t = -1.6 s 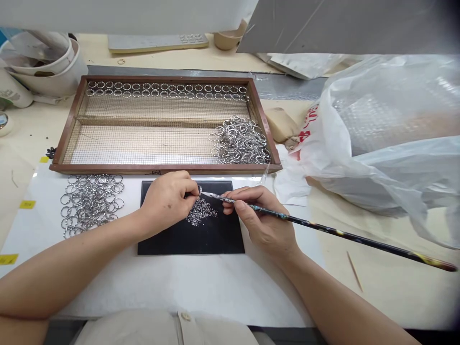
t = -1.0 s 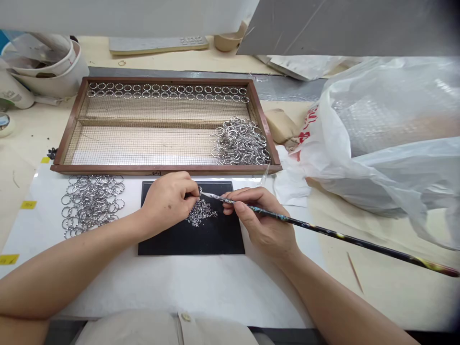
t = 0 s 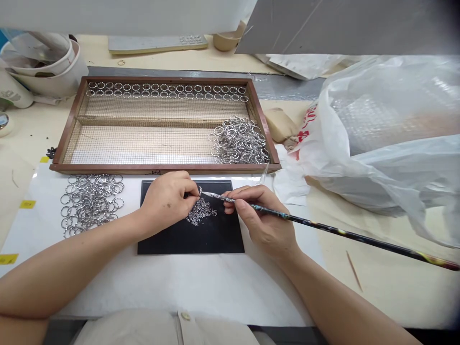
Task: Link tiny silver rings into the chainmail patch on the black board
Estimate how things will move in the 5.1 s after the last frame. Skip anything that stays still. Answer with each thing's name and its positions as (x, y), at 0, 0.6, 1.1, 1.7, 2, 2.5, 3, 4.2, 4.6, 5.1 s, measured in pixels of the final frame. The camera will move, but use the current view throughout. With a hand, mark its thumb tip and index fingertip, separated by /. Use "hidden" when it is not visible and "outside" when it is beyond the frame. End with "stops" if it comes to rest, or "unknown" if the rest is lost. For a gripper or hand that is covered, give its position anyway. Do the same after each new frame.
black patterned wax pencil: (329, 229) (328, 229) (333, 227) (326, 230) (321, 251) (247, 248) (236, 266) (247, 259) (241, 253) (248, 248)
silver ring: (199, 190) (199, 190) (199, 190) (191, 183) (190, 183) (185, 183) (183, 180) (210, 178) (209, 232) (215, 242)
black board with tiny silver pieces: (190, 217) (190, 217) (190, 217) (190, 217) (189, 216) (188, 216) (182, 211) (178, 210) stops
left hand: (193, 194)/(197, 201) (193, 194)/(197, 201) (193, 194)/(197, 201) (189, 191)/(190, 193) (188, 191)/(189, 195) (183, 189)/(184, 193) (183, 186)/(182, 191) (211, 189)/(200, 188) (207, 238)/(204, 245) (215, 250)/(212, 257)
right hand: (235, 200)/(233, 201) (235, 200)/(233, 202) (240, 196)/(238, 199) (240, 194)/(232, 191) (236, 198)/(234, 192) (232, 221)/(237, 224) (226, 241)/(225, 240) (220, 214)/(211, 213) (222, 222)/(212, 218) (226, 227)/(221, 227)

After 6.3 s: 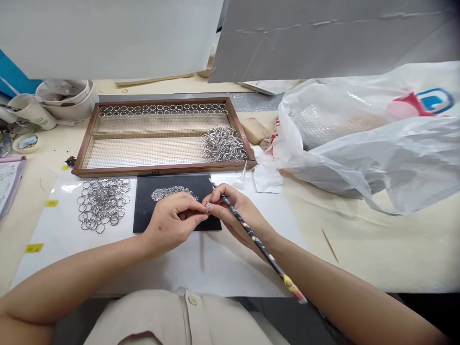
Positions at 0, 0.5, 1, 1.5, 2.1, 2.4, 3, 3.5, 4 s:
black patterned wax pencil: (256, 240) (290, 211) (298, 202) (297, 203) (292, 202) (293, 203) (292, 206) stops
silver ring: (208, 209) (203, 218) (197, 208) stops
left hand: (206, 213)/(209, 215) (199, 222)/(203, 229) (194, 213)/(198, 219) stops
right hand: (204, 205)/(214, 202) (222, 184)/(211, 182) (218, 196)/(220, 199) (216, 197)/(220, 199) (223, 202)/(228, 207) (222, 203)/(229, 207) stops

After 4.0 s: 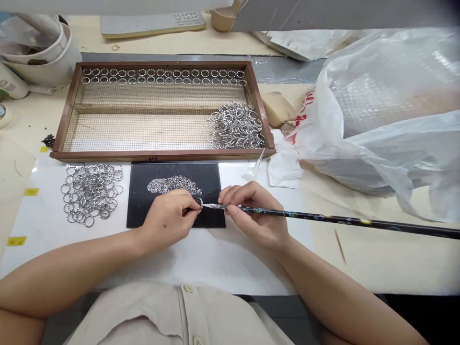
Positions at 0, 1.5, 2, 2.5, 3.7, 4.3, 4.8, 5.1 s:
black patterned wax pencil: (331, 219) (328, 209) (329, 210) (331, 210) (332, 212) (333, 213) (333, 205) (331, 207)
right hand: (228, 206)/(236, 210) (222, 193)/(227, 196) (221, 193)/(227, 196) (223, 192)/(230, 196) (229, 203)/(239, 207) (228, 203)/(237, 207) (224, 193)/(230, 196) (222, 193)/(227, 195)

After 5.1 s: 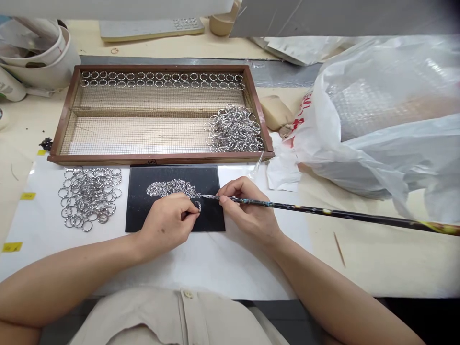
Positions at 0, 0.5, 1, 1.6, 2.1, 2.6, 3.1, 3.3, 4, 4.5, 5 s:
right hand: (221, 196)/(227, 200) (230, 203)/(239, 208) (228, 208)/(236, 214) (228, 207)/(237, 213) (221, 197)/(228, 200) (224, 199)/(230, 201) (228, 206)/(236, 211) (228, 207)/(236, 211) (227, 207)/(235, 212) (223, 194)/(230, 197) (220, 196)/(228, 198)

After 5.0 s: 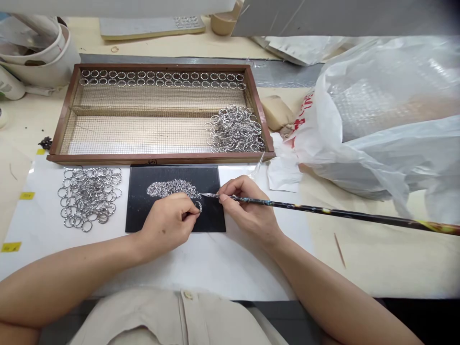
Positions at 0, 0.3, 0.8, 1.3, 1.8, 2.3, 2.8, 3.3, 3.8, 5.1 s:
black patterned wax pencil: (331, 212) (330, 215) (324, 258) (324, 261) (312, 266) (325, 249) (327, 195) (326, 198) (326, 202) (326, 225)
right hand: (221, 196)/(228, 198) (221, 196)/(229, 198) (227, 207)/(226, 210) (231, 209)/(229, 215) (233, 211)/(227, 216) (229, 204)/(228, 208) (227, 188)/(234, 195) (227, 189)/(232, 195) (233, 195)/(238, 200) (227, 209)/(235, 215)

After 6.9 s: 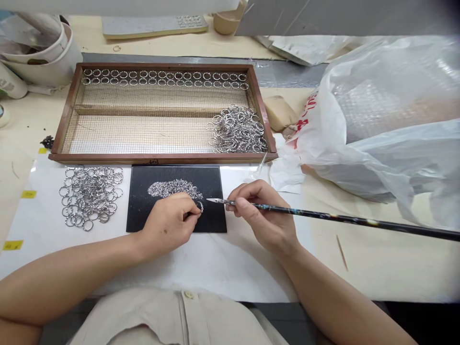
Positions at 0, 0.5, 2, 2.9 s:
black patterned wax pencil: (332, 218) (334, 219) (334, 222) (339, 232)
right hand: (234, 199)/(238, 206) (223, 198)/(231, 204) (232, 204)/(240, 212) (231, 208)/(239, 216)

